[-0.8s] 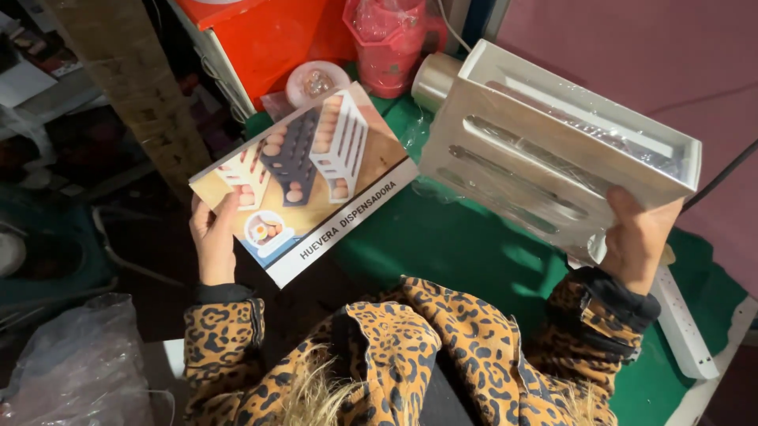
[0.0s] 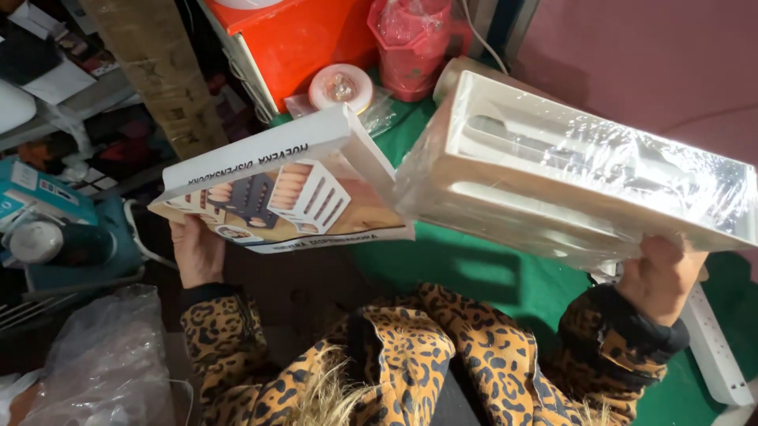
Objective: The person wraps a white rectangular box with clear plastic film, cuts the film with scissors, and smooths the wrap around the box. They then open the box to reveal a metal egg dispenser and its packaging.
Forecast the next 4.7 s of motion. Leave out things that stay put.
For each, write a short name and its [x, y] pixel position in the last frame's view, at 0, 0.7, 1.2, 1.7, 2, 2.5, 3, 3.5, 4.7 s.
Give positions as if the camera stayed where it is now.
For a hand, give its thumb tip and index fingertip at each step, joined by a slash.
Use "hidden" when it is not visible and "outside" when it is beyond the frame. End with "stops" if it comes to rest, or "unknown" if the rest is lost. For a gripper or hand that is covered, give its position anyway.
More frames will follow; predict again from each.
printed egg dispenser cardboard box: [284, 187] [290, 196] [295, 205] [297, 211] [297, 217] [296, 207] [296, 209] [295, 218] [284, 220]
white egg dispenser wrapped in clear film: [574, 172] [544, 182] [538, 189] [542, 196] [538, 200] [524, 195] [516, 204] [517, 206] [510, 218]
left hand: [188, 216]/[182, 190] [201, 220]/[197, 199] [205, 225]/[202, 201] [207, 221]/[203, 196] [208, 220]/[208, 193] [206, 217]/[208, 192] [209, 228]/[208, 200] [185, 217]/[207, 204] [174, 202]/[194, 190]
right hand: [641, 240]/[655, 222] [625, 228]/[630, 178] [616, 227]/[618, 182] [620, 232]/[615, 191] [615, 232]/[609, 191] [589, 225]/[605, 177] [565, 227]/[577, 183] [562, 235]/[570, 195] [553, 246]/[560, 207]

